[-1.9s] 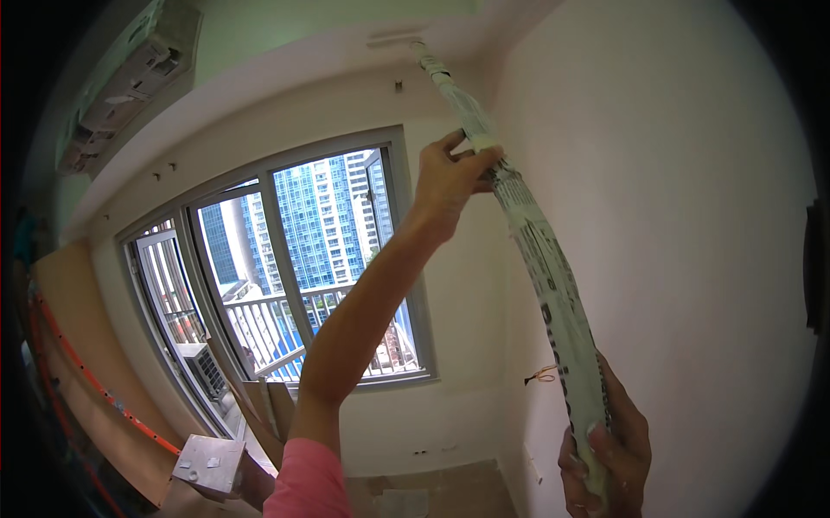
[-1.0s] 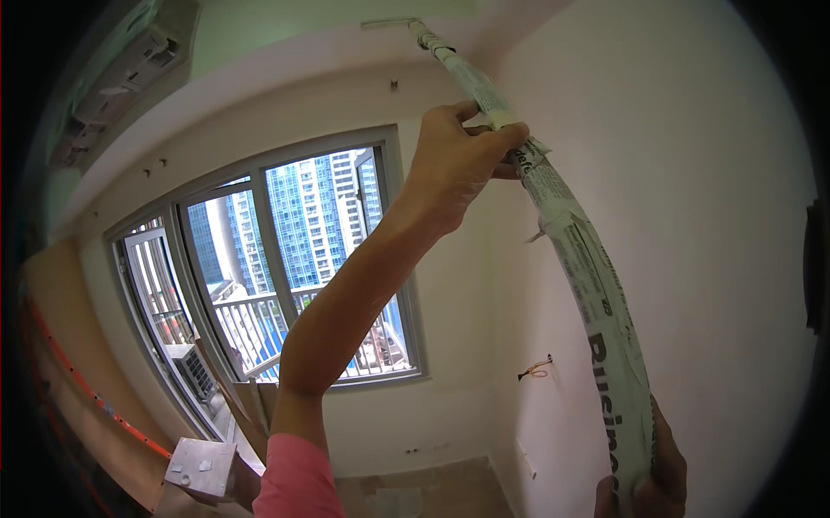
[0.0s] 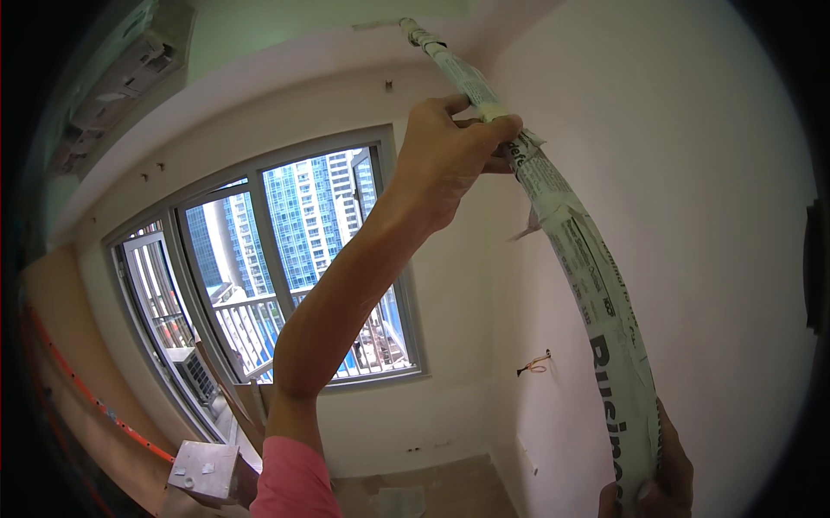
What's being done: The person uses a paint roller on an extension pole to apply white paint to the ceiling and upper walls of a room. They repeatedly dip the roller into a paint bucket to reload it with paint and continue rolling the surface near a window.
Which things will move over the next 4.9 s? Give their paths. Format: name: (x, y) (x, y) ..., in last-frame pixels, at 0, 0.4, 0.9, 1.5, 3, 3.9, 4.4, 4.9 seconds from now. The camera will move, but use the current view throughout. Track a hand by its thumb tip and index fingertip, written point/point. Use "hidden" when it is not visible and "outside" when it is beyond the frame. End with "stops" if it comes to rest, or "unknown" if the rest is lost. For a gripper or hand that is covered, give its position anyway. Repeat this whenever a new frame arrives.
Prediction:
paint roller on newspaper-wrapped extension pole: (552, 201) (547, 195) (468, 180) (482, 183) (430, 184) (493, 320) (448, 319) (458, 278)
left hand: (519, 118)/(504, 116) (514, 119)/(504, 119) (445, 123)/(443, 126) (467, 136)/(460, 133) (415, 136)/(414, 135) (487, 363)/(479, 292) (473, 382)/(465, 366) (479, 292)/(466, 283)
right hand: (664, 426)/(644, 366) (668, 418)/(655, 356) (523, 274)/(505, 242) (547, 297)/(527, 260) (463, 254)/(456, 232) outside outside/(489, 515) (488, 446)/(502, 417)

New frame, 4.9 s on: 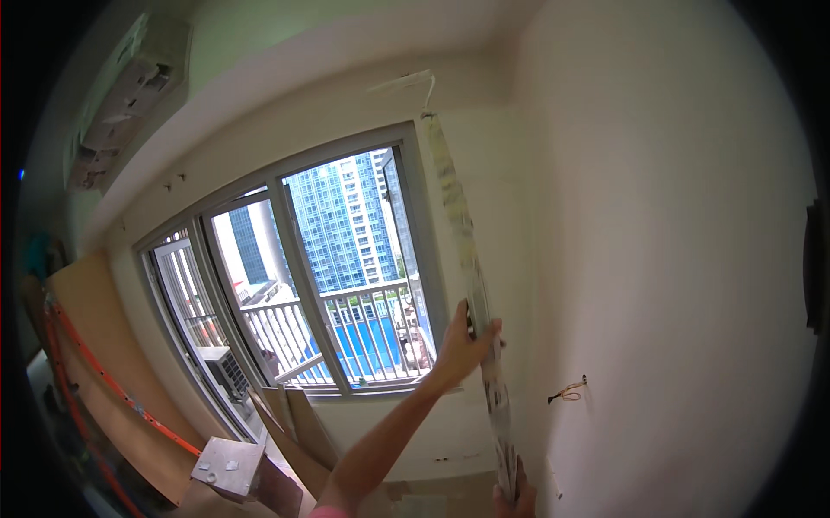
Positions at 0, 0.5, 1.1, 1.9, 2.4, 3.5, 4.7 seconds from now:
paint roller on newspaper-wrapped extension pole: (477, 300) (500, 235) (483, 196) (508, 237) (493, 199) (577, 224) (641, 221)
left hand: (499, 322)/(486, 309) (504, 213)/(494, 195) (475, 149)/(470, 144) (508, 177)/(498, 162) (479, 142)/(473, 136) (568, 169)/(550, 144) (623, 157)/(607, 141)
right hand: (500, 487)/(519, 458) (525, 380)/(534, 342) (504, 281)/(511, 251) (536, 447)/(556, 382) (521, 292)/(524, 248) (636, 400)/(631, 337) (691, 438)/(693, 382)

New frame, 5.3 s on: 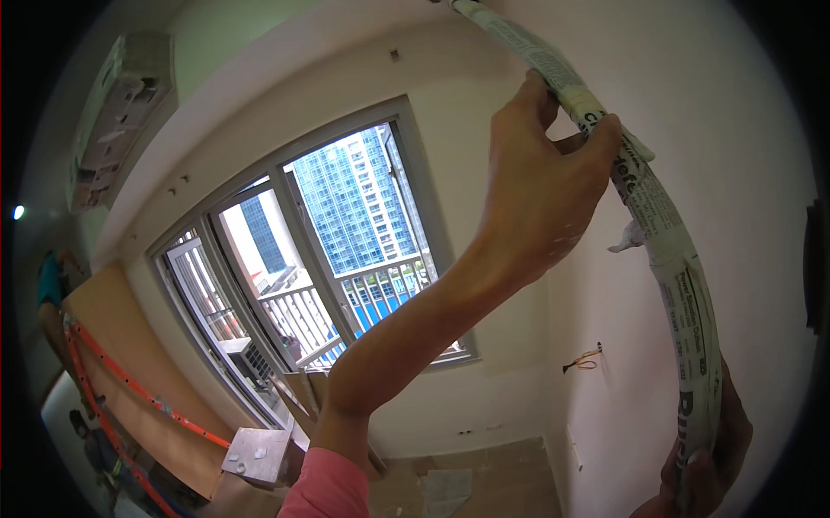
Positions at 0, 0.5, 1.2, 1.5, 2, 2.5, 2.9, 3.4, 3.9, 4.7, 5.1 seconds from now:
paint roller on newspaper-wrapped extension pole: (643, 194) (634, 185) (630, 194) (569, 173) (567, 179) (515, 152) (527, 153) (525, 162) (545, 250) (301, 407) (283, 444)
left hand: (613, 119)/(591, 101) (597, 110)/(581, 96) (604, 113)/(583, 96) (521, 95)/(511, 83) (547, 114)/(532, 92) (488, 99)/(484, 92) (496, 103)/(491, 94) (504, 109)/(491, 95) (566, 272)/(510, 197) (388, 473)/(397, 453) (359, 497)/(365, 480)
right hand: (688, 412)/(694, 347) (696, 405)/(703, 339) (694, 412)/(703, 337) (634, 327)/(623, 258) (638, 394)/(642, 325) (565, 236)/(557, 195) (574, 240)/(567, 199) (578, 260)/(571, 214) (566, 481)/(587, 430) (458, 515)/(458, 515) outside

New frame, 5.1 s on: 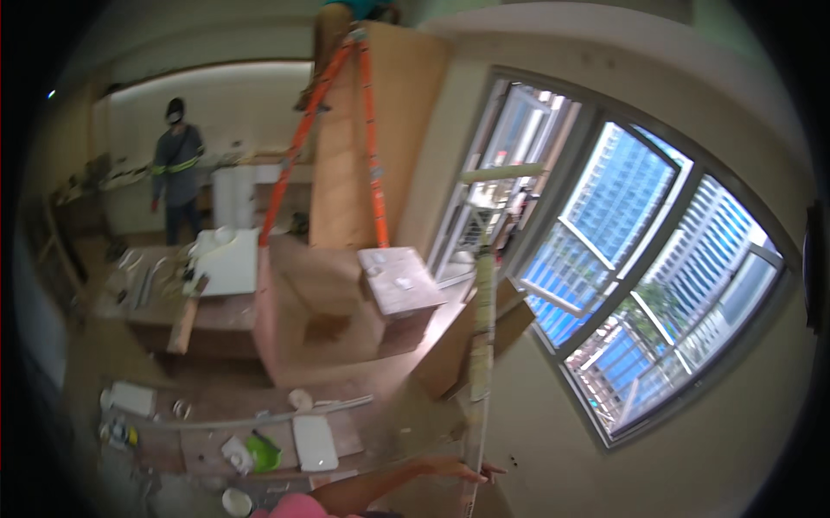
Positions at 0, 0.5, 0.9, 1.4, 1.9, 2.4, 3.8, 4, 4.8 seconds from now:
paint roller on newspaper-wrapped extension pole: (481, 356) (425, 392) (389, 448) (383, 489) (356, 506) (343, 516) (346, 489) (346, 492) (341, 479)
left hand: (485, 483)/(499, 470) (358, 480)/(350, 468) outside outside outside outside outside outside outside
right hand: outside outside outside outside outside outside (362, 516)/(360, 504) outside/(361, 508) (357, 505)/(357, 494)

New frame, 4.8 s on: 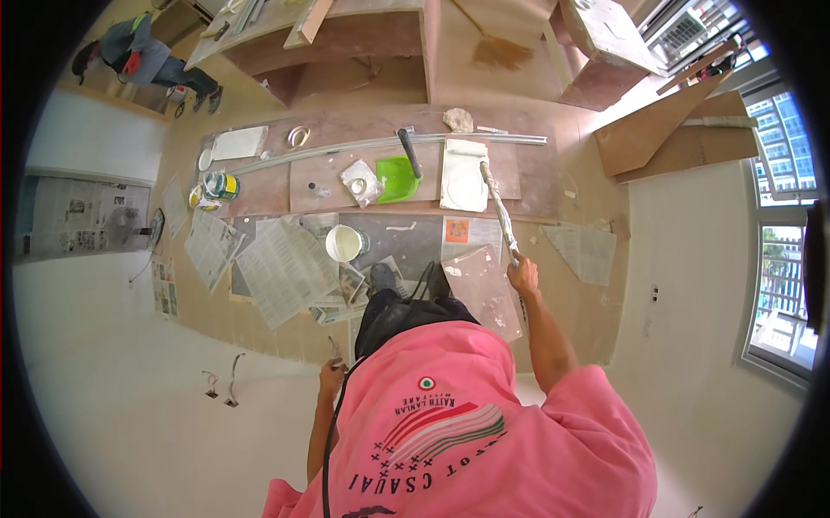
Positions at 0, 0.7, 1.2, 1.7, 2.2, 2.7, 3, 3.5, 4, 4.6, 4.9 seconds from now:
paint roller on newspaper-wrapped extension pole: (504, 223) (504, 262) (515, 259) (514, 257) (505, 248) (508, 236) (506, 232) (503, 262) (504, 259) (499, 277) (500, 256)
right hand: (511, 267)/(515, 251) (509, 316)/(513, 296) (531, 315)/(532, 299) (529, 309)/(530, 293) (517, 302)/(517, 282) (520, 290)/(523, 274) (516, 282)/(518, 266) (510, 324)/(515, 307) (513, 321)/(518, 305) (511, 337)/(514, 322) (509, 317)/(514, 301)

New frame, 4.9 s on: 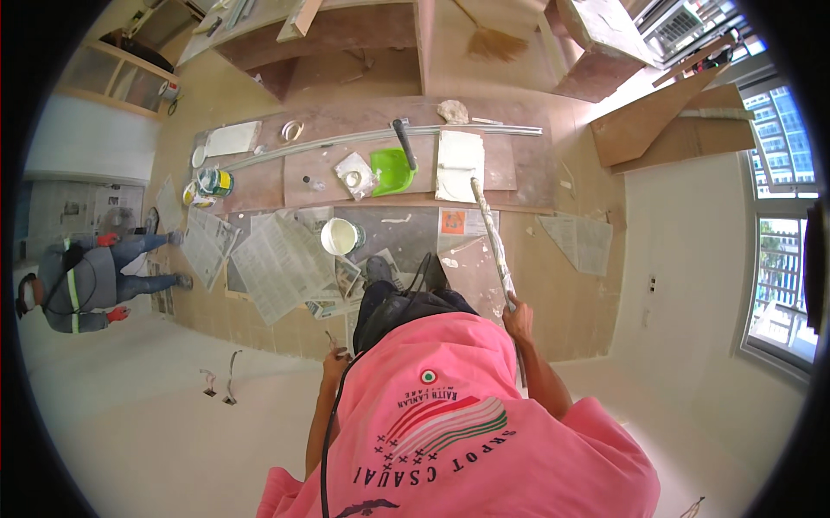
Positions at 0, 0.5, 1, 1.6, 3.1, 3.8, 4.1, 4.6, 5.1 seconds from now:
paint roller on newspaper-wrapped extension pole: (497, 246) (501, 236) (503, 227) (501, 252) (512, 269) (502, 239) (502, 258) (502, 232) (500, 249)
right hand: (507, 308)/(511, 292) (511, 297)/(515, 280) (511, 280)/(515, 263) (512, 311)/(516, 295) (524, 338)/(528, 323) (512, 293)/(516, 277) (511, 322)/(515, 307) (510, 288)/(514, 272) (510, 318)/(514, 303)

